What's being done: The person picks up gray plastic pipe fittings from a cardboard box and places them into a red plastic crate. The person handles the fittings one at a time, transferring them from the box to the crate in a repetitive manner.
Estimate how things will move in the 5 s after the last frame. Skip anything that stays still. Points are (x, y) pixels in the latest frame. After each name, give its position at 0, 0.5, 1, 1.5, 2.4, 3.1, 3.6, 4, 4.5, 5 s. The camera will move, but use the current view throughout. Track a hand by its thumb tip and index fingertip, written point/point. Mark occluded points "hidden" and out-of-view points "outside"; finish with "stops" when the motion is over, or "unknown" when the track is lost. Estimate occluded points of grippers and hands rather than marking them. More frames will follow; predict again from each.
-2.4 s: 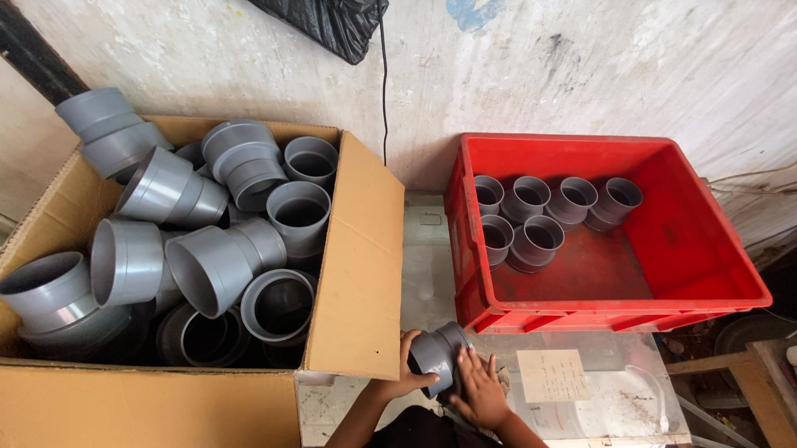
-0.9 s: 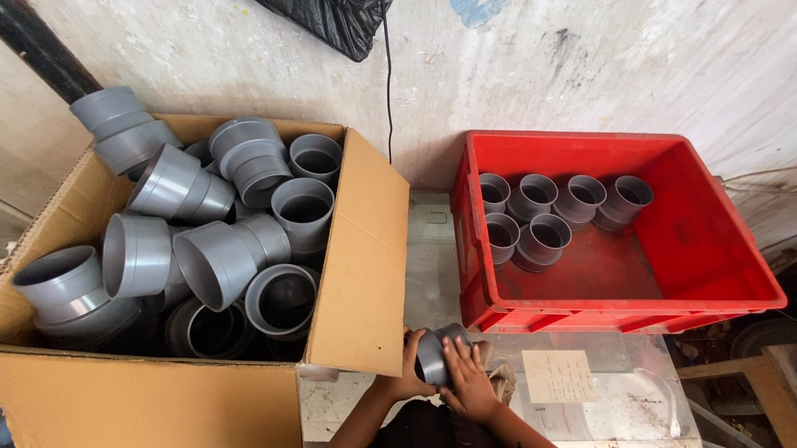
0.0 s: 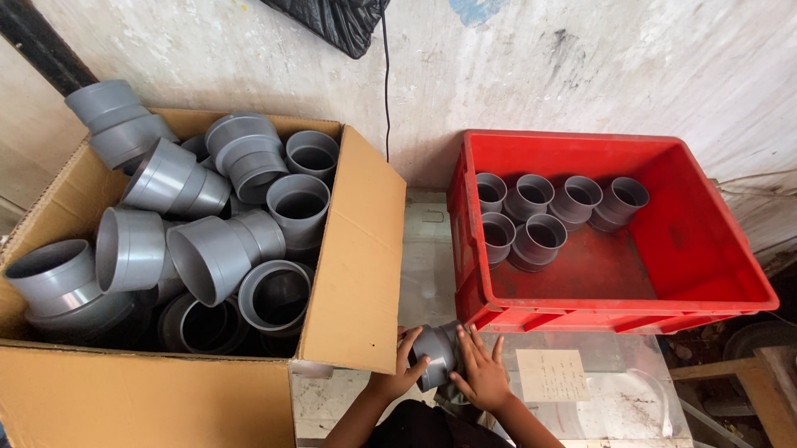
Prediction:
left hand: (428, 359)/(420, 329) (435, 390)/(416, 330) (443, 383)/(421, 336) (443, 378)/(423, 334) (436, 387)/(420, 330) (436, 371)/(419, 333) (430, 353)/(420, 326) (444, 387)/(424, 333) (444, 388)/(419, 330) (438, 397)/(423, 337)
right hand: (449, 372)/(461, 331) (443, 399)/(450, 358) (438, 401)/(446, 358) (445, 380)/(448, 342) (445, 401)/(447, 361) (453, 398)/(457, 360) (451, 397)/(455, 360) (438, 394)/(447, 354) (469, 386)/(443, 361) (430, 399)/(429, 359)

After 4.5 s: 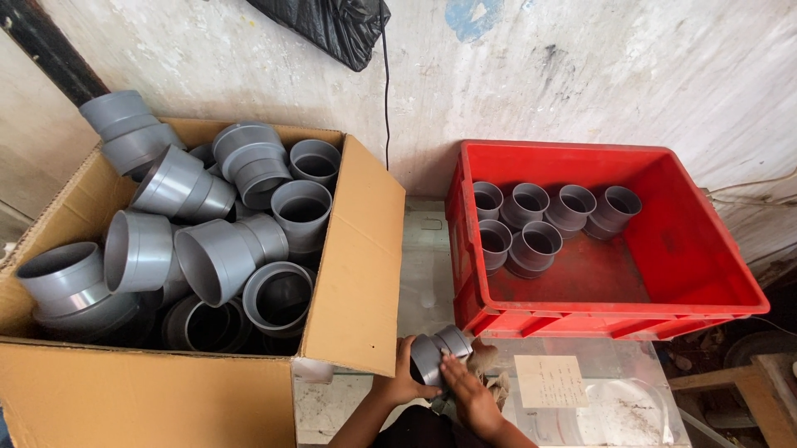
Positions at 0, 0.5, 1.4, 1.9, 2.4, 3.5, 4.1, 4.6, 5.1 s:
small beige sanding pad: (446, 355) hidden hidden (440, 370) hidden hidden hidden hidden hidden
right hand: (466, 391)/(441, 365) (428, 403)/(427, 363) (432, 392)/(426, 358) (441, 399)/(439, 362) (454, 393)/(439, 371) (418, 378)/(419, 341) (446, 384)/(443, 342) (450, 373)/(438, 340) (463, 381)/(458, 337)

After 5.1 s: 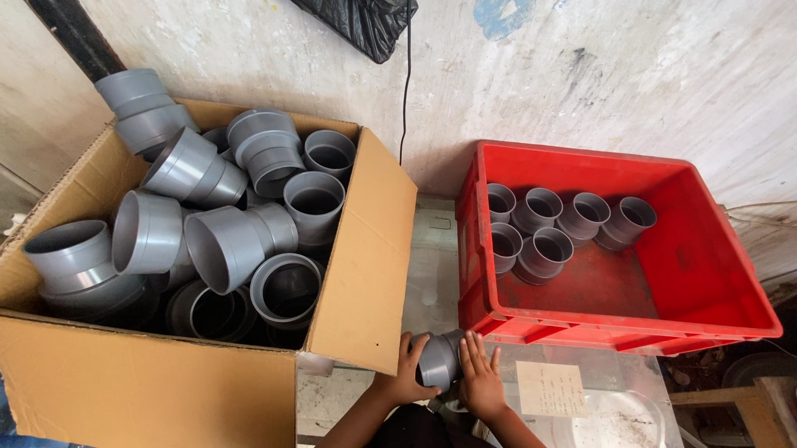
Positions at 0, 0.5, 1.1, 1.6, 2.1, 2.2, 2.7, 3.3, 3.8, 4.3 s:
right hand: (465, 383)/(462, 339) (467, 379)/(459, 341) (466, 375)/(450, 338) (443, 386)/(424, 365) (444, 395)/(450, 356) (436, 391)/(446, 348) (440, 377)/(451, 337) (436, 373)/(445, 334) (432, 376)/(434, 339) (443, 395)/(449, 358)

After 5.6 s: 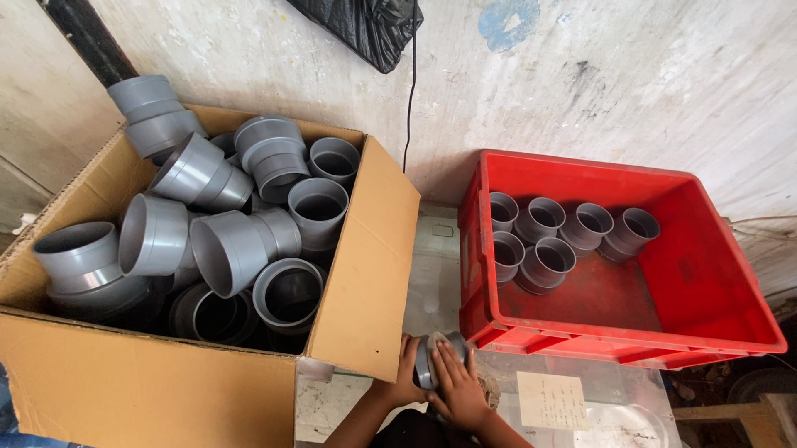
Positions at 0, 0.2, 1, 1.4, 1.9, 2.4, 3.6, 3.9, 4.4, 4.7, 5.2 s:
small beige sanding pad: (437, 348) (447, 363) (453, 352) (443, 351) (435, 353) (427, 355) hidden hidden hidden hidden hidden
left hand: (433, 396)/(420, 339) (437, 401)/(421, 341) (433, 399)/(421, 339) (434, 408)/(426, 341) (431, 398)/(420, 335) (436, 394)/(404, 338) (414, 351)/(418, 336) (429, 364)/(416, 334) (417, 356)/(418, 333) (426, 360)/(416, 332) (432, 386)/(408, 332)
right hand: (425, 393)/(433, 351) (438, 409)/(440, 372) (435, 397)/(445, 358) (455, 391)/(442, 361) (436, 391)/(420, 362) (436, 394)/(421, 367) (456, 401)/(447, 369) (445, 395)/(430, 375) (455, 396)/(430, 366) (466, 398)/(448, 360) (465, 390)/(454, 359)

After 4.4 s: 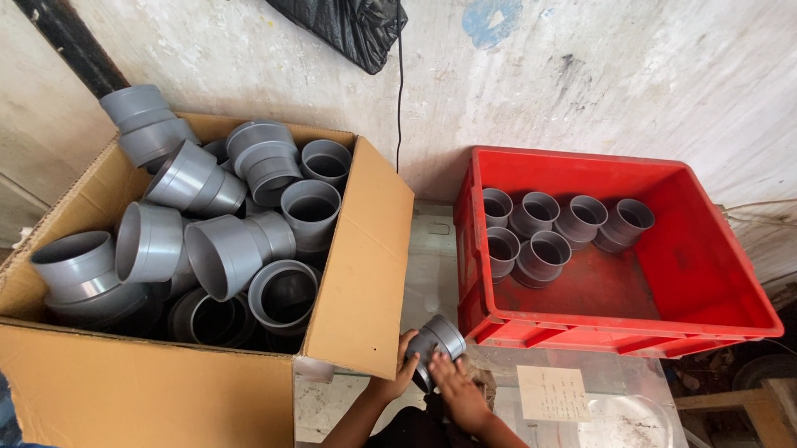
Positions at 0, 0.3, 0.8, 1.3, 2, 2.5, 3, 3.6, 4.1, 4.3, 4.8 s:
small beige sanding pad: hidden hidden hidden hidden hidden hidden (449, 359) (467, 346) (462, 344) (456, 358) hidden
left hand: (416, 353)/(416, 330) (424, 356)/(414, 329) (431, 382)/(406, 330) (422, 353)/(413, 329) (412, 340)/(419, 341) (443, 383)/(420, 330) (428, 363)/(420, 336) (419, 343)/(427, 333) (435, 369)/(425, 333) (430, 357)/(425, 330) (443, 395)/(420, 337)
right hand: (456, 392)/(429, 363) (467, 394)/(447, 357) (465, 386)/(453, 355) (443, 387)/(450, 349) (448, 397)/(439, 374) (457, 387)/(459, 355) (457, 398)/(441, 367) (467, 385)/(461, 351) (459, 395)/(457, 350) (443, 406)/(446, 366) (436, 402)/(448, 357)

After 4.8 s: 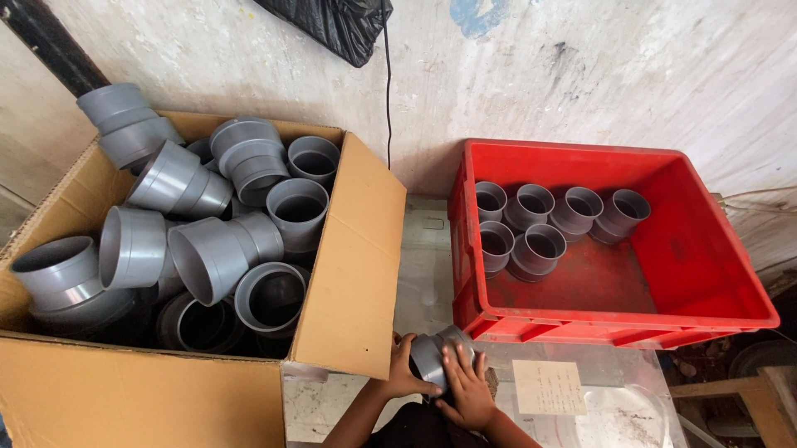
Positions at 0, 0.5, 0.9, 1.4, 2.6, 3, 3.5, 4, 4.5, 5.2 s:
gray plastic pipe fitting: (441, 358) (437, 357) (431, 353) (435, 357) (426, 357) (422, 357) (427, 358) (434, 357) stops
left hand: (439, 394)/(415, 335) (419, 346)/(411, 337) (407, 350)/(409, 330) (422, 354)/(423, 334) (436, 391)/(436, 354) (431, 388)/(428, 349) (427, 382)/(428, 348) (446, 386)/(442, 349) (439, 382)/(447, 351) (447, 404)/(439, 348)
right hand: (433, 400)/(443, 356) (429, 389)/(437, 349) (467, 383)/(459, 339) (444, 411)/(437, 363) (444, 393)/(433, 368) (433, 391)/(427, 366) (433, 394)/(426, 368) (448, 395)/(446, 362) (450, 397)/(441, 365) (445, 402)/(437, 365)

